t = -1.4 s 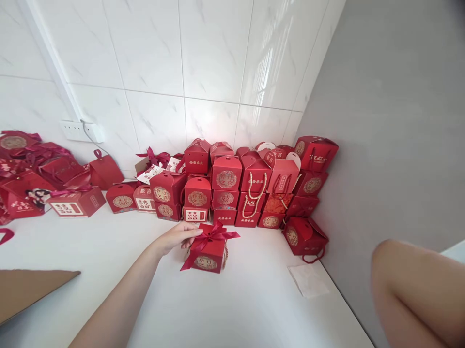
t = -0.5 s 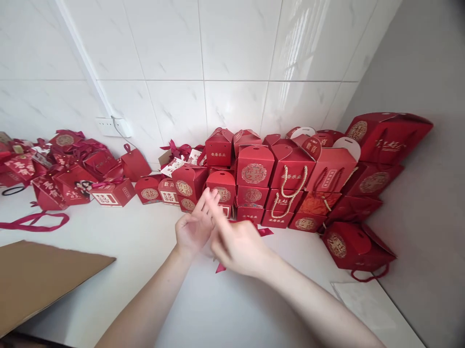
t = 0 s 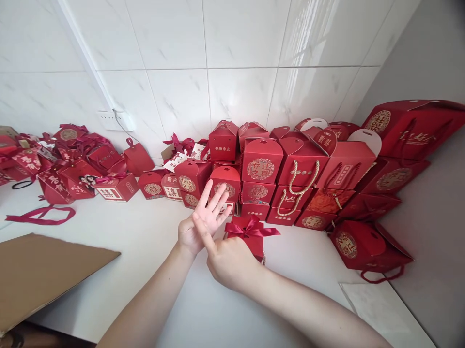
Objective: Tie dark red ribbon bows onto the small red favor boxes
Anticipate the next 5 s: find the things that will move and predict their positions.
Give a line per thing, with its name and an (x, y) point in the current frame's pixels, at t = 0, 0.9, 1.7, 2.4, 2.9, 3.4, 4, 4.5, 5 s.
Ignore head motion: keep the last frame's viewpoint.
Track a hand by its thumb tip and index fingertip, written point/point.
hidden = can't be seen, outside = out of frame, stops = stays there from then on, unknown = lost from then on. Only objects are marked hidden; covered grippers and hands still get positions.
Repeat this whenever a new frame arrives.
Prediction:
left hand: (208, 216)/(213, 182) (207, 215)/(197, 232) (202, 210)/(190, 229) (199, 213)/(186, 225) (199, 217)/(187, 224) (227, 221)/(229, 220) (235, 223)/(222, 231) (235, 229)/(216, 236) (242, 236)/(219, 237)
right hand: (221, 252)/(198, 217) (221, 251)/(196, 222) (221, 248)/(205, 215) (217, 241)/(211, 203) (221, 250)/(205, 218) (267, 206)/(254, 195) (265, 227)/(262, 225) (226, 266)/(226, 263) (220, 290)/(215, 261)

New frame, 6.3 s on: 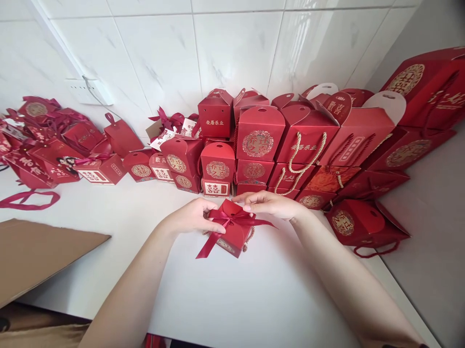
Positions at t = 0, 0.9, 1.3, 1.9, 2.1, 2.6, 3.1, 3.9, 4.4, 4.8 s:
small red favor box with dark red ribbon bow: (232, 228) (232, 228) (228, 225) (228, 225) (228, 225) (231, 225) (231, 226) (230, 227) (234, 230) (235, 219)
left hand: (227, 232)/(223, 226) (227, 233)/(224, 226) (226, 208)/(205, 218) (227, 207)/(209, 218) (225, 206)/(207, 219) (226, 208)/(209, 224) (226, 211)/(210, 226) (220, 203)/(216, 207) (216, 240)/(211, 243) unknown
right hand: (244, 209)/(255, 219) (244, 211)/(249, 218) (252, 206)/(259, 214) (256, 222)/(272, 239) (256, 223)/(268, 243) (249, 217)/(257, 227) (248, 216)/(262, 230) (265, 211)/(266, 217) (247, 205)/(248, 211) (250, 206)/(243, 213)

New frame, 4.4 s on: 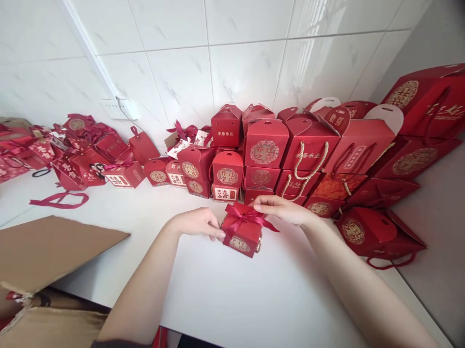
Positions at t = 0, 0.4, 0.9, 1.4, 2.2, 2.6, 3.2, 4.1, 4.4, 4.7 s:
small red favor box with dark red ribbon bow: (243, 231) (243, 220) (248, 230) (242, 231) stops
right hand: (255, 207)/(256, 213) (258, 208)/(251, 215) (255, 208)/(262, 219) (254, 217)/(259, 224) (254, 220)/(262, 228) (253, 218)/(262, 224) (256, 214)/(264, 221) (252, 214)/(261, 223) (253, 217)/(263, 223) (252, 211)/(265, 218)

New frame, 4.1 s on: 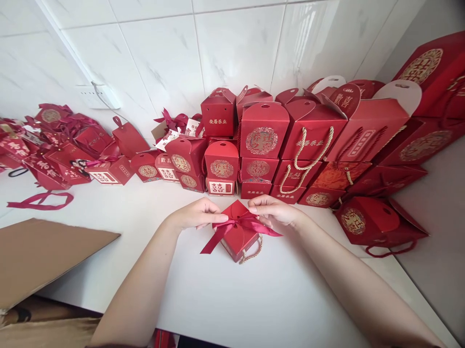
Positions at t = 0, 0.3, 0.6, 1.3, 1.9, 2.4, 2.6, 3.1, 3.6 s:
small red favor box with dark red ribbon bow: (238, 231) (238, 232) (238, 230) (239, 223) (235, 221) (229, 225) (228, 231) (234, 231) (239, 234)
left hand: (229, 218)/(216, 231) (228, 219)/(211, 227) (227, 212)/(210, 220) (228, 208)/(210, 217) (224, 209)/(215, 220) (220, 209)/(206, 221) (218, 210)/(204, 224) (224, 212)/(210, 224) (230, 212)/(217, 224)
right hand: (248, 209)/(259, 218) (250, 212)/(260, 218) (249, 207)/(262, 213) (252, 201)/(264, 208) (249, 208)/(264, 226) (252, 222)/(269, 241) (256, 222)/(270, 241) (275, 228)/(276, 235) (237, 222)/(239, 220)

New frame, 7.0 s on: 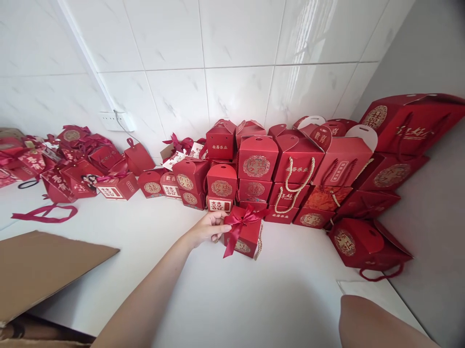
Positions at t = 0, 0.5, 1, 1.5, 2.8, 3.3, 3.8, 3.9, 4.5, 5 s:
small red favor box with dark red ribbon bow: (243, 232) (244, 232) (223, 237) (219, 235) (226, 250) stops
left hand: (233, 227)/(232, 223) (231, 229)/(229, 227) (214, 215)/(203, 225) (217, 225)/(200, 233) (218, 252)/(211, 245) (213, 254)/(213, 245) (214, 250)/(212, 246) (216, 238)/(215, 236) (228, 239)/(225, 239) (227, 239)/(225, 239)

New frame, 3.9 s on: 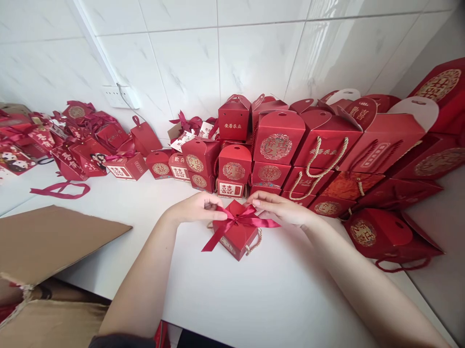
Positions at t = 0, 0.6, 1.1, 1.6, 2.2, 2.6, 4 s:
left hand: (228, 220)/(225, 218) (239, 221)/(236, 221) (238, 222)/(235, 222) (228, 210)/(221, 208) (221, 226)/(218, 230) (220, 229)/(217, 229) (244, 212)/(242, 211)
right hand: (254, 202)/(250, 208) (262, 229)/(274, 237) (280, 247)/(273, 249) (272, 225)/(270, 232) (268, 240)/(269, 243) (268, 243)/(267, 242) (255, 208)/(263, 216)

